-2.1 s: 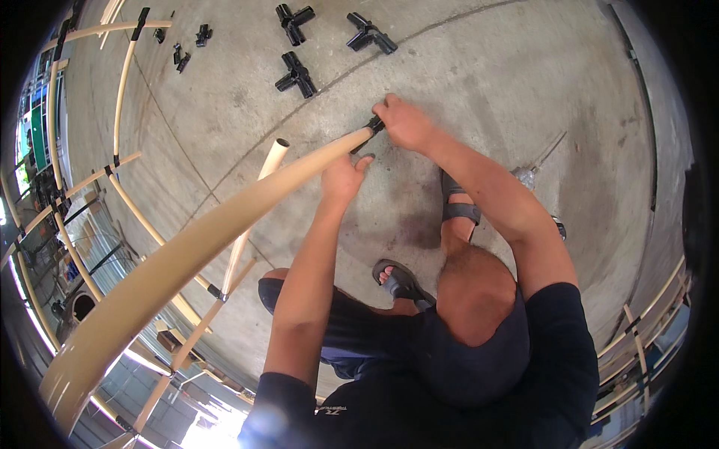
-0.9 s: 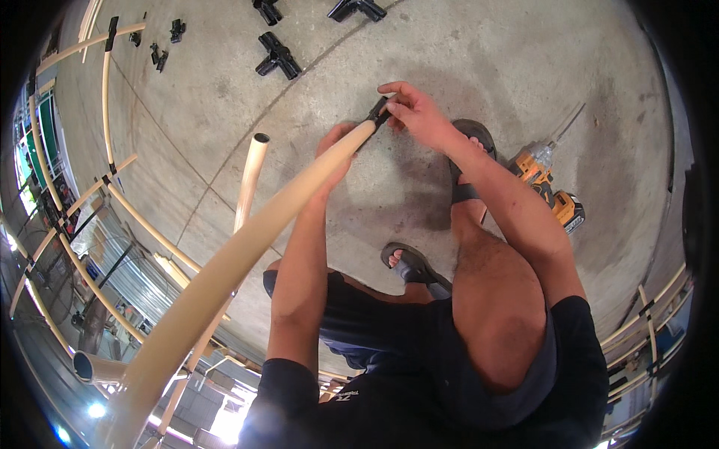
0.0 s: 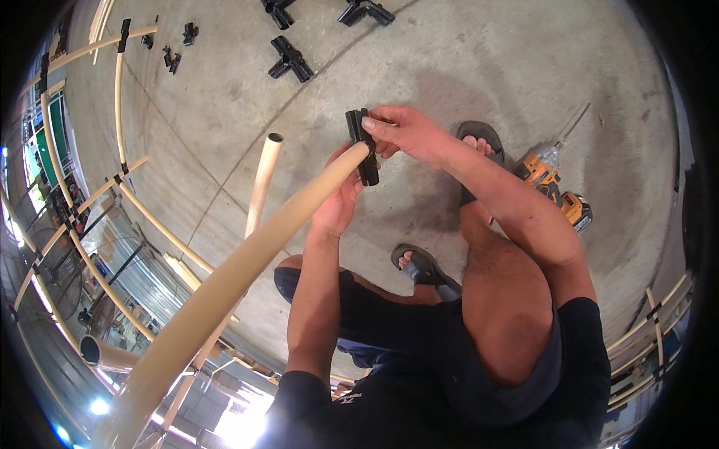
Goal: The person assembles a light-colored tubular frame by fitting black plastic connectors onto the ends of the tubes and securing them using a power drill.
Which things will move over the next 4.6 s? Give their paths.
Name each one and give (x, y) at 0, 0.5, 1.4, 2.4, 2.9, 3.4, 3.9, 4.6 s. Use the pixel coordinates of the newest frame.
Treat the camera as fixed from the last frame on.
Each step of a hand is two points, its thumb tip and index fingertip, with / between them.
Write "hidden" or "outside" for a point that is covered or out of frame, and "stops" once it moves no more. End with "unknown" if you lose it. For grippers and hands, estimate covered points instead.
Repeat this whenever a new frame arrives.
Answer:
black T-shaped tube connector: (364, 145) (317, 184) (161, 355) hidden hidden hidden hidden hidden
left hand: (344, 158)/(359, 144) (286, 209)/(310, 173) (167, 399)/(178, 375) unknown
right hand: (365, 124)/(364, 132) (321, 156)/(314, 154) (126, 372)/(140, 307) unknown

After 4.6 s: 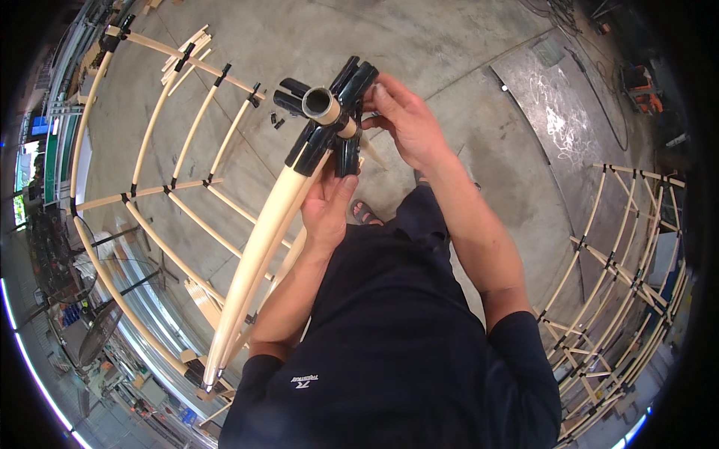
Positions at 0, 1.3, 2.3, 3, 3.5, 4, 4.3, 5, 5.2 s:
black T-shaped tube connector: (351, 135) (352, 149) (356, 142) (355, 113) (351, 128) (356, 128) (365, 126) (361, 114) (359, 118)
small black bolt: hidden hidden hidden hidden hidden hidden hidden (370, 132) (391, 128)
left hand: (348, 179)/(335, 146) (327, 163)/(328, 152) (349, 170)/(346, 143) (342, 148)/(333, 123) (326, 145)/(328, 126) (336, 129)/(344, 124) (340, 123)/(359, 122) (345, 127)/(352, 126) (338, 131)/(342, 128)
right hand: (372, 93)/(364, 82) (364, 157)/(364, 158) (370, 156)/(367, 145) (364, 130)/(358, 112) (361, 132)/(367, 135) (370, 134)/(369, 124) (382, 128)/(377, 123) (382, 127)/(372, 123) (398, 104)/(380, 113)

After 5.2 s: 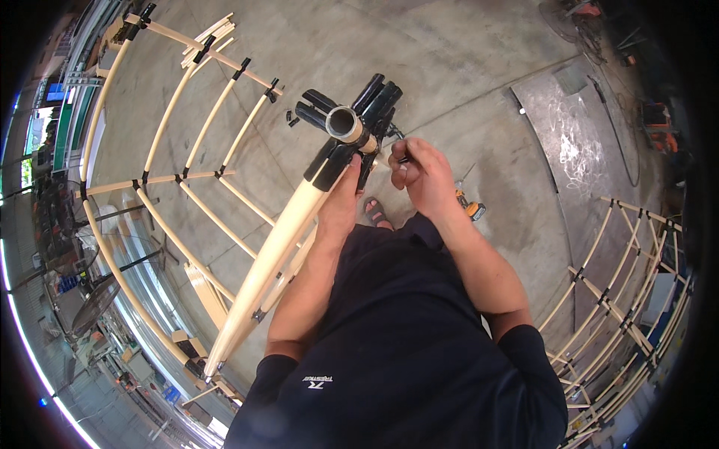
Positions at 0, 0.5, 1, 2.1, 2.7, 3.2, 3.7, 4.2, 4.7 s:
black T-shaped tube connector: (373, 146) (368, 146) (359, 145) (356, 143) (356, 140) (358, 141) (368, 145) (388, 147) (393, 153)
small black bolt: (403, 159) hidden hidden hidden hidden (368, 169) (359, 172) hidden hidden
left hand: (351, 156)/(355, 153) (323, 173)/(328, 155) (337, 198)/(324, 172) (266, 163)/(286, 174) (324, 150)/(356, 163) (321, 151)/(342, 167) (324, 160)/(351, 153) (352, 164)/(363, 156) (359, 177)/(374, 160)
right hand: (413, 137)/(394, 143) (369, 126)/(367, 134) (362, 125)/(352, 130) (361, 146)/(342, 134) (398, 195)/(391, 195) (379, 179)/(376, 171) (370, 182)/(368, 172) (390, 176)/(388, 172) (404, 187)/(408, 177)

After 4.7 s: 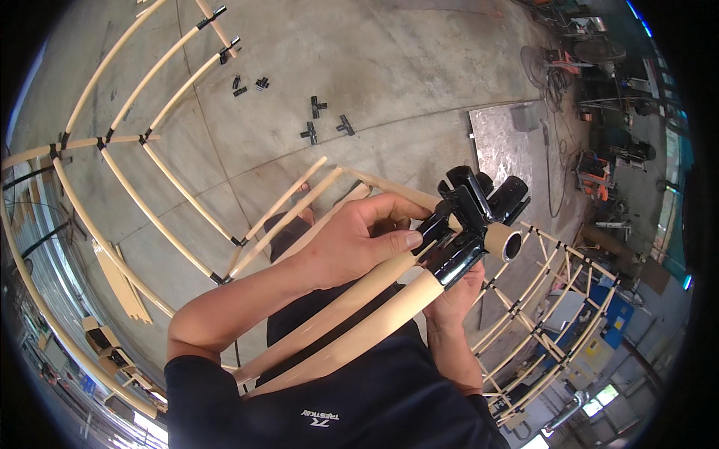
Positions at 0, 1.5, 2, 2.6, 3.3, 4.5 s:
black T-shaped tube connector: (446, 216) (433, 212) (442, 219) (451, 230) (413, 203) (410, 193)
left hand: (419, 241)/(428, 219) (393, 207)/(404, 193) (422, 218)/(427, 208) (424, 227)/(428, 219) (399, 197)/(392, 179) (385, 195)/(381, 160)
right hand: (442, 247)/(445, 237) (435, 238)/(435, 223) (457, 245)/(449, 227) (452, 244)/(440, 223) (410, 240)/(412, 228) (410, 234)/(413, 224)

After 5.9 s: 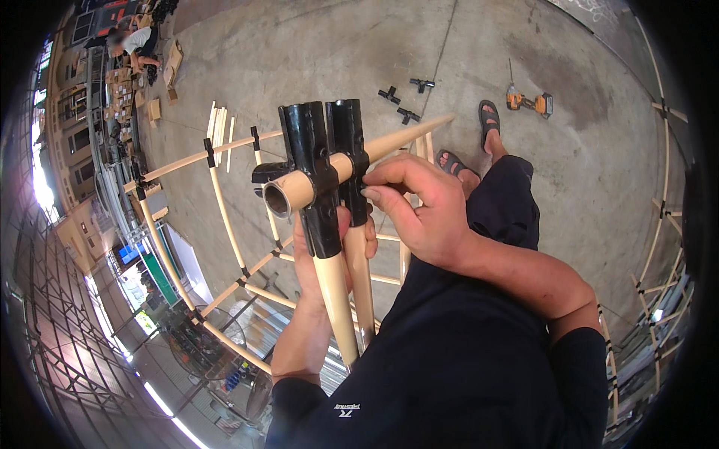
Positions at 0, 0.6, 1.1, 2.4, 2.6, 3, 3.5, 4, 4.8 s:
left hand: (341, 208)/(340, 192) (339, 212)/(343, 193) (341, 211)/(341, 192) (336, 199)/(353, 188) (340, 198)/(353, 185) (348, 201)/(349, 187) (348, 200)/(346, 179) (307, 200)/(350, 186) (318, 254)/(337, 204)
right hand: (374, 194)/(374, 180) (373, 195)/(377, 182) (375, 196)/(383, 181) (345, 151)/(341, 98) (352, 149)/(347, 100) (384, 191)/(378, 175) (376, 188)/(381, 178) (375, 190)/(375, 178) (472, 120)/(474, 134)

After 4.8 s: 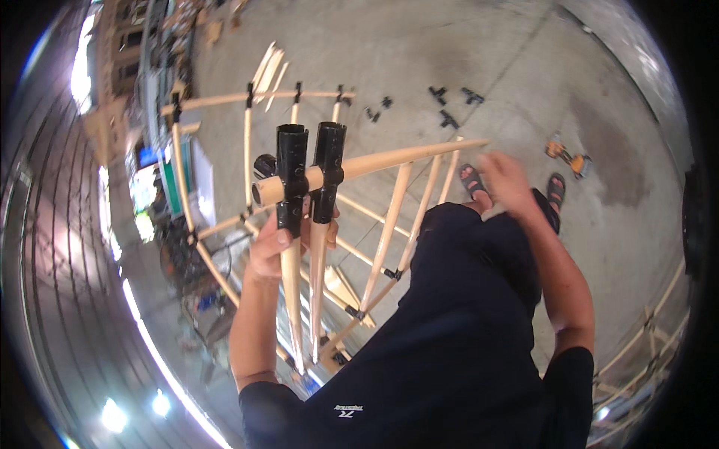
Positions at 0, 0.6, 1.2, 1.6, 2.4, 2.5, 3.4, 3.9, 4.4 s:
black T-shaped tube connector: (328, 174) (246, 215) (250, 217) (326, 163) (339, 167) (342, 166) (340, 168) (337, 172) (333, 167)
orange and black cordless drill: (567, 157) (566, 156) (531, 162) (541, 209) (506, 280) (507, 281) (515, 269) (512, 272) (506, 270)
left hand: (284, 240)/(319, 201) (281, 208)/(304, 201) (249, 251)/(301, 224) (286, 198)/(320, 187) (320, 202)/(331, 176) (322, 200)/(334, 173) (319, 203)/(329, 176) (315, 205)/(333, 191) (310, 205)/(327, 179)
right hand: (481, 159)/(480, 172) (567, 165)/(570, 153) (534, 171)/(543, 160) (530, 217)/(533, 210) (474, 278)/(479, 256) (477, 280)/(482, 259) (482, 281)/(485, 255) (480, 280)/(484, 259) (473, 273)/(476, 251)

